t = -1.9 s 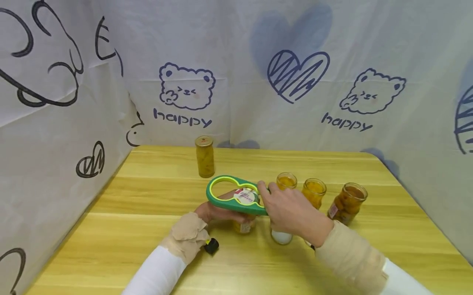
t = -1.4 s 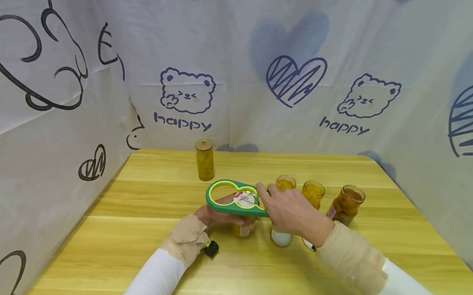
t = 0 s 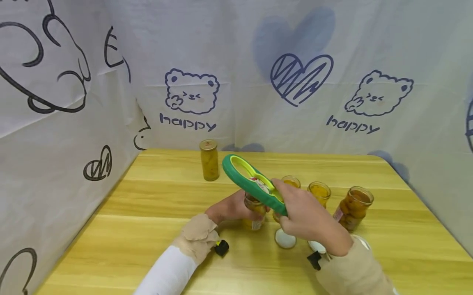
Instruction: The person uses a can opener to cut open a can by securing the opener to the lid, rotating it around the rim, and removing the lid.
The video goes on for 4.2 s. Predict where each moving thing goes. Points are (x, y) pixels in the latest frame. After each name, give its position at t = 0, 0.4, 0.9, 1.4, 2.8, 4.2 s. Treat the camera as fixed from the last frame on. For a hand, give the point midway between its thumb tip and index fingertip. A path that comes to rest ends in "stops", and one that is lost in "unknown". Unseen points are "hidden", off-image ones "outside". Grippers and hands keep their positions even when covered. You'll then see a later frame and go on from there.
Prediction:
green and yellow jar opener: (260, 189) (273, 179) (288, 172) (288, 173) (273, 183) (290, 173)
wide glass jar of yellow fruit: (254, 212) (258, 204) (260, 200) stops
white lid with printed top: (259, 186) (268, 180) (285, 167) (285, 167) (269, 178) (264, 201)
left hand: (263, 206) (266, 201) (268, 193) (266, 187) (273, 176) (272, 203)
right hand: (271, 195) (272, 205) (278, 199) (275, 197) (266, 207) (282, 199)

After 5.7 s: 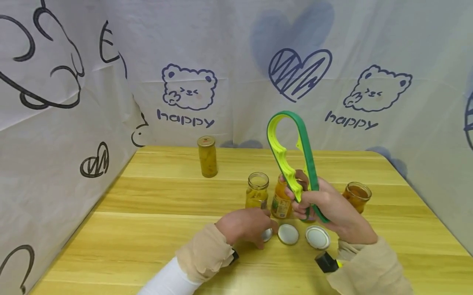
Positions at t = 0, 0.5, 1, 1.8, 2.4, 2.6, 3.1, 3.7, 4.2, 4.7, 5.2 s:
green and yellow jar opener: (296, 164) (295, 165) (295, 164) (292, 166) (292, 166) (293, 165) (293, 165) (291, 168) (281, 170) (274, 173) (256, 174)
tall slim jar of yellow fruit: (208, 159) (208, 159) (208, 159) (208, 159) (209, 157) (209, 158) (212, 163) (217, 175) (222, 185) (225, 190) (224, 193)
small gold lid: (206, 141) (206, 141) (206, 141) (206, 141) (206, 139) (206, 140) (210, 145) (214, 156) (220, 166) (223, 172) (223, 174)
left hand: (266, 237) (267, 236) (262, 208) (193, 150) (206, 142) (210, 144) (216, 153) (221, 165) (226, 175) (231, 183) (233, 187)
right hand: (284, 190) (283, 192) (283, 190) (277, 184) (279, 189) (281, 188) (282, 191) (280, 188) (274, 190) (272, 190) (262, 186)

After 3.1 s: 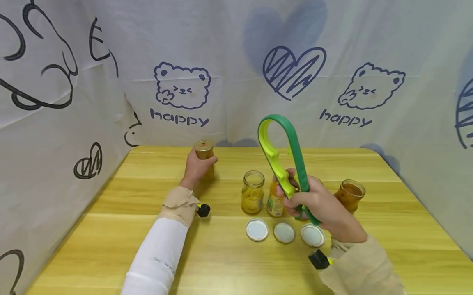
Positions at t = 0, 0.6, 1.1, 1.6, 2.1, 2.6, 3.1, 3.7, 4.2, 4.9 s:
green and yellow jar opener: (287, 166) (284, 169) (275, 170) (268, 172) (250, 174) (223, 171) (220, 175) (219, 177) stops
tall slim jar of yellow fruit: (206, 163) (211, 175) (216, 185) (219, 190) (217, 194) (217, 196) (215, 198) (214, 201) stops
small gold lid: (204, 145) (208, 157) (213, 167) (216, 173) (216, 176) (217, 174) (215, 175) (212, 176) (213, 177) (209, 181)
left hand: (211, 152) (216, 164) (221, 174) (226, 182) (228, 187) (228, 184) (227, 185) (228, 186) (227, 187) (227, 191)
right hand: (276, 191) (274, 188) (268, 189) (266, 189) (256, 186) (234, 180) (229, 183) (228, 185) (231, 183) (230, 187)

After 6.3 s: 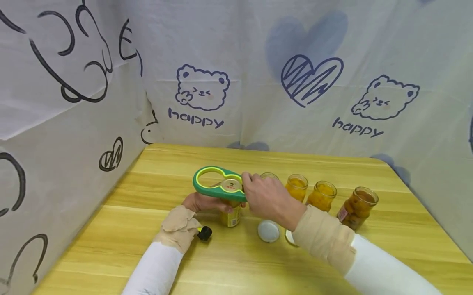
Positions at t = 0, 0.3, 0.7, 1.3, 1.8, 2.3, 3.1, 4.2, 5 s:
green and yellow jar opener: (232, 187) (231, 187) (232, 179) (241, 182) (247, 185) (251, 181) (264, 175) (266, 178) (284, 168)
tall slim jar of yellow fruit: (232, 210) (232, 209) (232, 207) (235, 200) (241, 194) (245, 190) (252, 184) stops
small gold lid: (231, 185) (230, 185) (231, 177) (241, 179) (248, 182) (253, 180) (260, 175) (261, 174) (248, 181)
left hand: (239, 201) (239, 203) (241, 201) (241, 193) (246, 188) (248, 184) (237, 164) (263, 172) (255, 180)
right hand: (247, 190) (247, 185) (247, 184) (256, 192) (257, 196) (260, 193) (263, 187) (260, 201) (270, 188)

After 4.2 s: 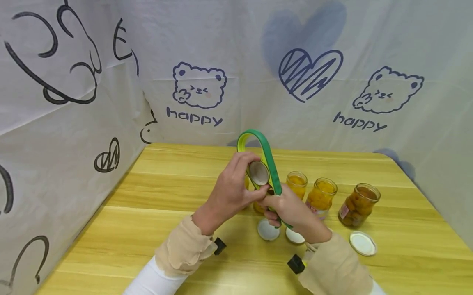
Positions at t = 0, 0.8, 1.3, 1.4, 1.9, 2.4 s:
green and yellow jar opener: (264, 176) (282, 166) (297, 159) (300, 157) (329, 146) (354, 148)
small gold lid: (259, 173) (246, 180) (245, 212) (246, 217) (241, 223) (243, 223)
left hand: (260, 171) (252, 179) (246, 214) (246, 219) (240, 226) (241, 224)
right hand: (258, 200) (268, 186) (279, 176) (282, 175) (303, 164) (332, 156)

